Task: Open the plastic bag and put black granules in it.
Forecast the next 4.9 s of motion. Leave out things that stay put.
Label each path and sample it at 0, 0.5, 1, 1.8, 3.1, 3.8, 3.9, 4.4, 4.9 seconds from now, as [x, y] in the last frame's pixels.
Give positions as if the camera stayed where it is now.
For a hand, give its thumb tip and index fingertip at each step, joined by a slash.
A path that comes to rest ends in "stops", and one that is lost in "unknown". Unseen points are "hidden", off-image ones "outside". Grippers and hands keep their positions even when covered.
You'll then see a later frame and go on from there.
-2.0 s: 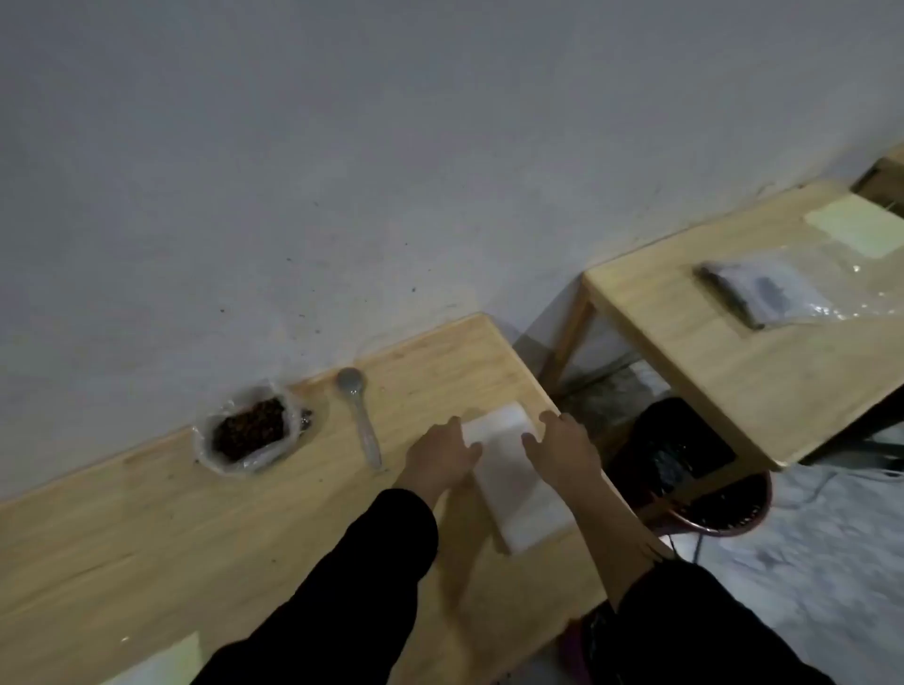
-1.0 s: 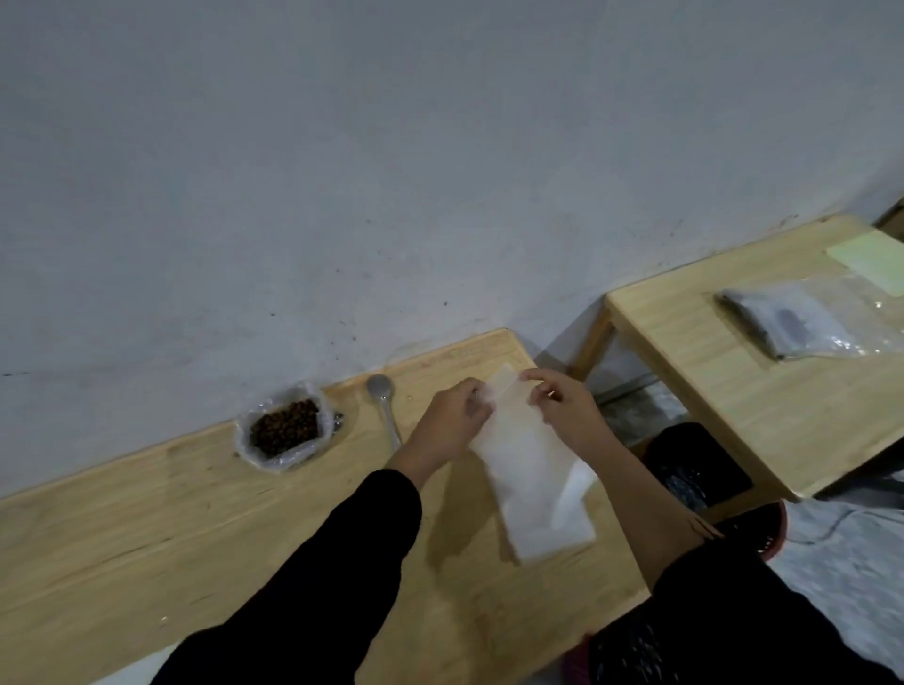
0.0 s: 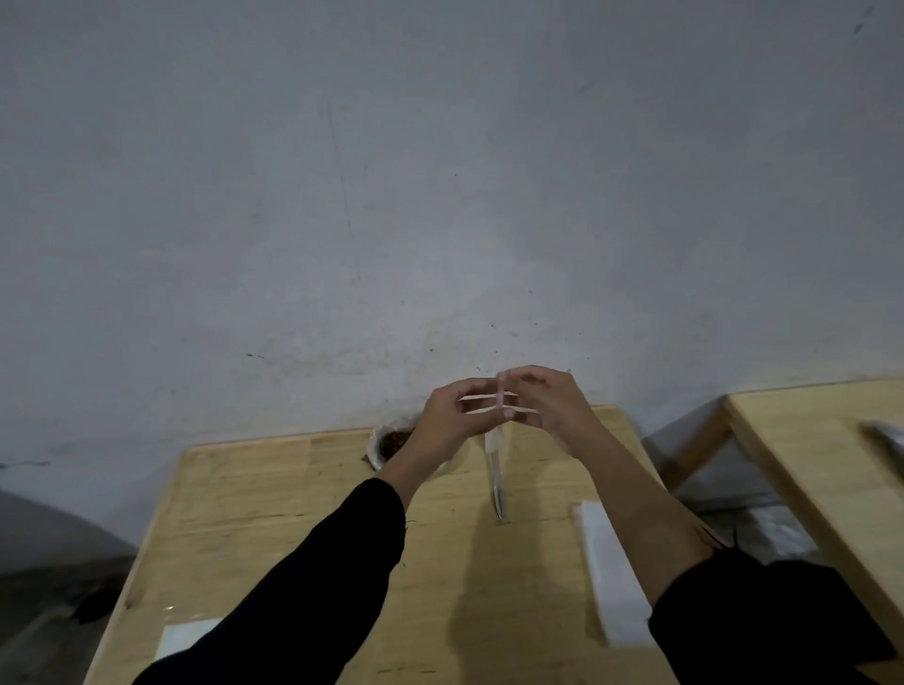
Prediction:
translucent plastic zip bag: [499, 421] [499, 423] [498, 446] [487, 433] [487, 442] [474, 422] [472, 420] [456, 420] [429, 440]
left hand: [512, 412]/[507, 386] [495, 404]/[501, 392] [469, 414]/[472, 409] [470, 413]/[472, 416] [458, 415]/[462, 419] [512, 477]/[470, 356] [509, 469]/[468, 359] [497, 448]/[461, 380] [461, 466]/[442, 410]
right hand: [500, 377]/[495, 380] [500, 390]/[492, 392] [501, 408]/[491, 410] [496, 407]/[486, 411] [499, 422]/[498, 439] [487, 406]/[486, 413] [490, 406]/[491, 413] [442, 420]/[461, 409] [416, 456]/[437, 427]

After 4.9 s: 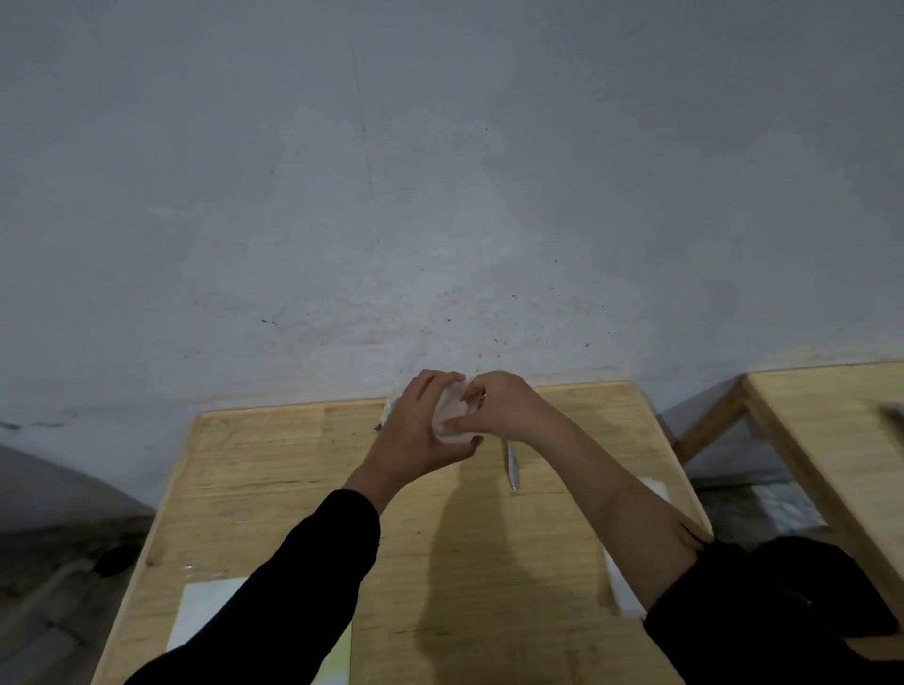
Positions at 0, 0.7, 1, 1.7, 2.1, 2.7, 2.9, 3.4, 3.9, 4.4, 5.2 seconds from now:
translucent plastic zip bag: [451, 411] [369, 401] [372, 410] [375, 401] [360, 416] [373, 420] [401, 415] [388, 421] [365, 431] [410, 430] [374, 445]
metal spoon: [511, 460] [507, 428] [506, 425] [481, 395] [454, 417] [472, 395] [468, 382] [479, 402] [454, 426] [476, 404] [451, 422]
left hand: [482, 438]/[463, 381] [396, 420]/[363, 365] [396, 425]/[368, 377] [393, 421]/[364, 371] [375, 441]/[350, 384] [387, 442]/[364, 381] [414, 436]/[392, 377] [399, 448]/[382, 386] [379, 461]/[363, 396] [422, 458]/[406, 399] [387, 472]/[370, 408]
right hand: [437, 427]/[456, 398] [503, 450]/[515, 443] [507, 449]/[509, 454] [511, 384]/[504, 387] [470, 410]/[459, 412] [512, 378]/[501, 386] [498, 360]/[487, 370] [506, 387]/[495, 392] [479, 418]/[466, 422] [501, 386]/[488, 397] [462, 418]/[452, 419]

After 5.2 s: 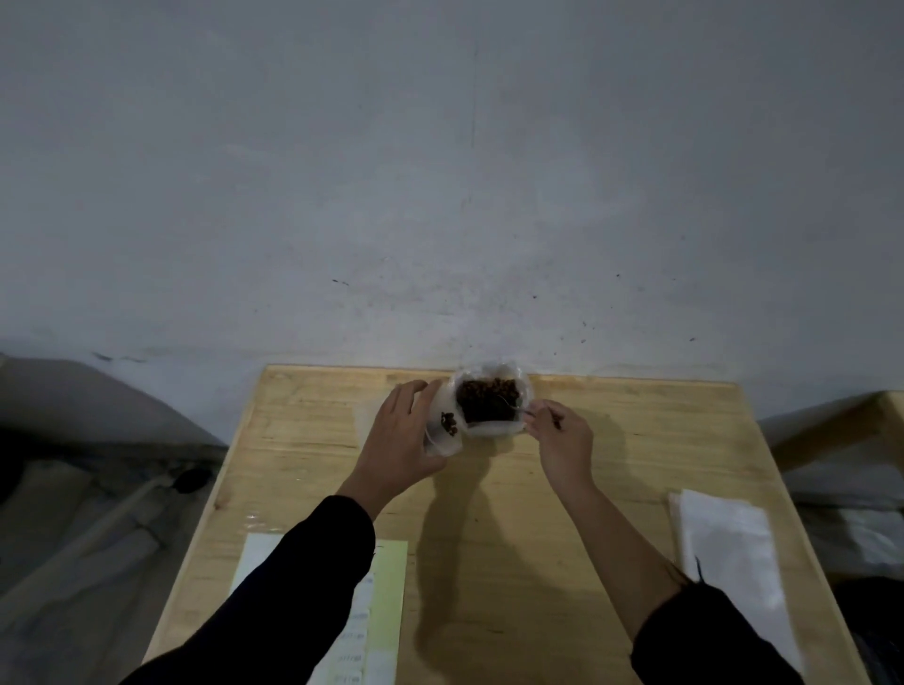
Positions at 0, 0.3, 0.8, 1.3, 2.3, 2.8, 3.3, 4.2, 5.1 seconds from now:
translucent plastic zip bag: [439, 425] [431, 425] [475, 415] [460, 423] [436, 405] [487, 392] [519, 388] [545, 413] [603, 458]
metal spoon: [524, 410] [517, 413] [555, 396] [565, 405] [518, 421] stops
left hand: [450, 455]/[437, 385] [441, 455]/[428, 385] [476, 452]/[464, 380] [466, 459]/[454, 385] [460, 427]/[421, 360] [522, 409]/[465, 336] [485, 329]/[487, 334] [531, 363]/[534, 348] [559, 388]/[565, 364]
right hand: [537, 407]/[525, 407] [549, 412]/[536, 415] [584, 379]/[570, 390] [602, 398]/[586, 399] [529, 396]/[523, 390] [519, 376]/[513, 384] [563, 339]/[568, 315] [548, 363]/[548, 358] [635, 395]/[642, 375]

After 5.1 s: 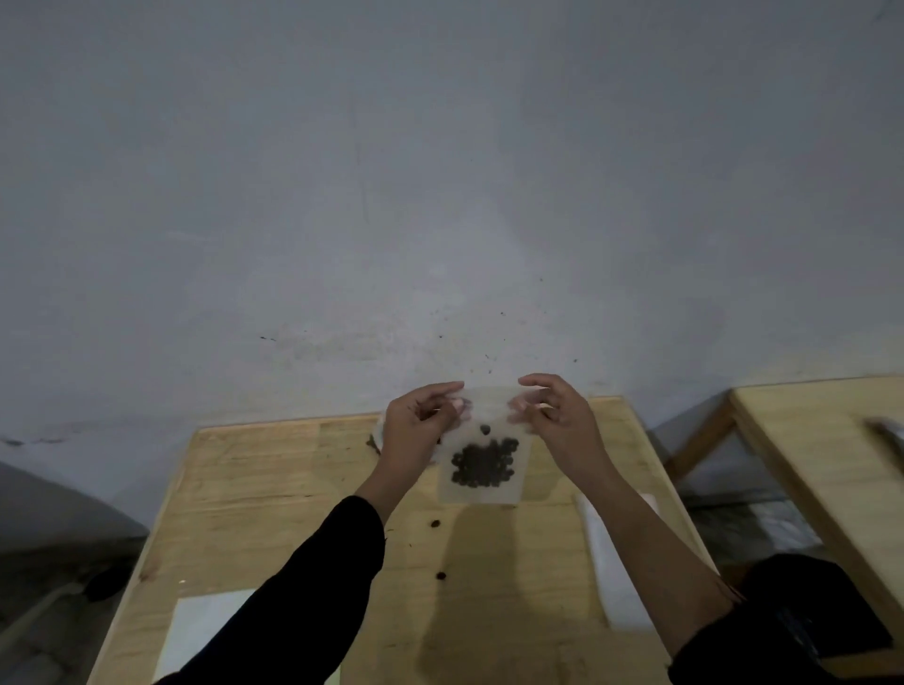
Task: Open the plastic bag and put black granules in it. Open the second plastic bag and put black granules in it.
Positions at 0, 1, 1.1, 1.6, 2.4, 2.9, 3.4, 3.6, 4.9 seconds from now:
translucent plastic zip bag: [486, 449] [510, 568] stops
translucent plastic zip bag: hidden [634, 552] [634, 552] [630, 553] [649, 539] [504, 428] [431, 409] [442, 408] [462, 424]
left hand: [458, 405]/[461, 385] [478, 525]/[477, 494] [481, 529]/[481, 500] [595, 522]/[577, 492] [634, 530]/[602, 468] [461, 403]/[465, 394] [440, 403]/[437, 374] [451, 407]/[444, 378] [456, 404]/[457, 394]
right hand: [515, 402]/[518, 386] [523, 520]/[523, 494] [520, 518]/[520, 491] [645, 522]/[654, 504] [668, 515]/[655, 486] [512, 392]/[510, 377] [425, 364]/[433, 363] [437, 368]/[442, 366] [474, 404]/[471, 397]

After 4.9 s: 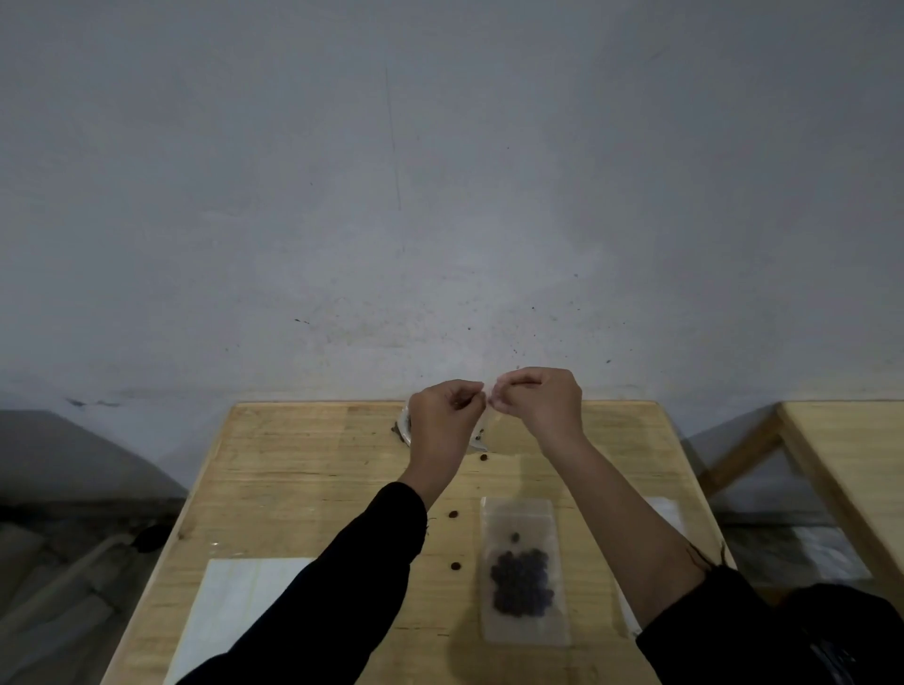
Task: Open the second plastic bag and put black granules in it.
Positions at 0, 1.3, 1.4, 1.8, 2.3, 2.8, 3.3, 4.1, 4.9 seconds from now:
translucent plastic zip bag: [483, 418] [485, 415] [489, 411] [479, 403] [474, 410] [461, 416] [443, 415] [372, 416] [381, 430]
metal spoon: hidden hidden hidden hidden hidden hidden hidden [460, 419] [481, 411]
left hand: [479, 397]/[481, 387] [471, 398]/[476, 391] [486, 399]/[489, 372] [514, 459]/[480, 336] [511, 441]/[480, 359] [501, 445]/[478, 369] [476, 443]/[456, 376] [391, 434]/[379, 386] [398, 453]/[387, 399]
right hand: [497, 398]/[494, 391] [510, 410]/[507, 417] [512, 401]/[509, 409] [495, 392]/[493, 394] [460, 411]/[473, 393] [457, 416]/[472, 404] [437, 424]/[441, 394] [465, 419]/[459, 423] [514, 404]/[498, 407]

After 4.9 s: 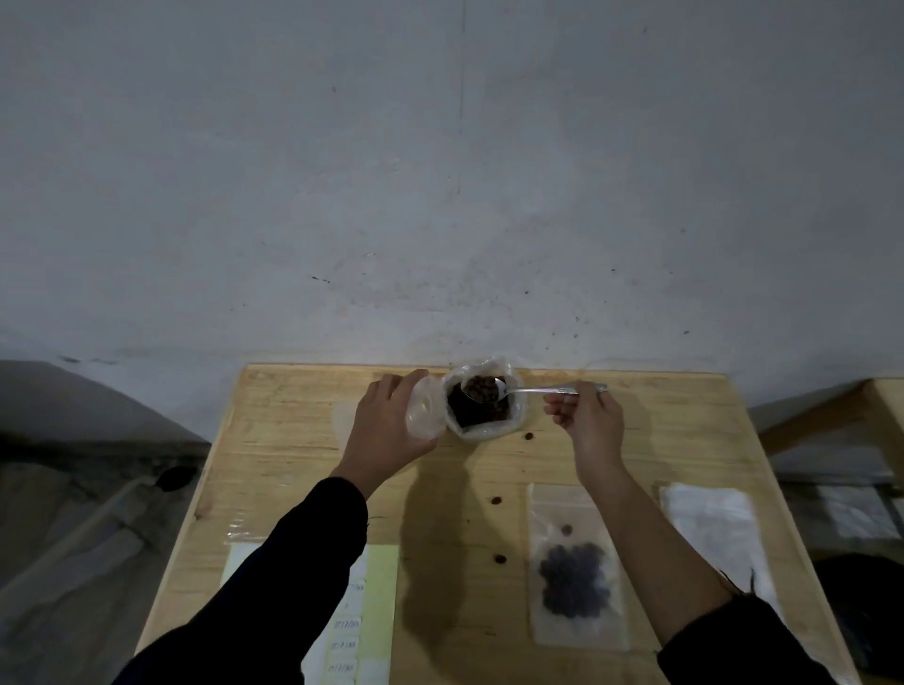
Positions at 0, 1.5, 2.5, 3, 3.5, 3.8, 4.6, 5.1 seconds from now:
translucent plastic zip bag: [418, 411] [400, 428] [415, 431] [395, 433] [427, 420] [453, 418] [396, 421] [485, 404]
metal spoon: [534, 390] [522, 405] [528, 400] [498, 413] [518, 398] [527, 398] [486, 410] hidden
left hand: [437, 436]/[423, 373] [417, 457]/[403, 388] [431, 459]/[418, 395] [415, 455]/[398, 390] [443, 445]/[427, 383] [465, 445]/[456, 380] [419, 442]/[392, 378] [519, 430]/[477, 357]
right hand: [578, 386]/[560, 391] [548, 414]/[541, 412] [560, 408]/[543, 404] [519, 422]/[512, 422] [567, 397]/[550, 399] [572, 386]/[552, 395] [515, 424]/[508, 421] [497, 422]/[487, 422]

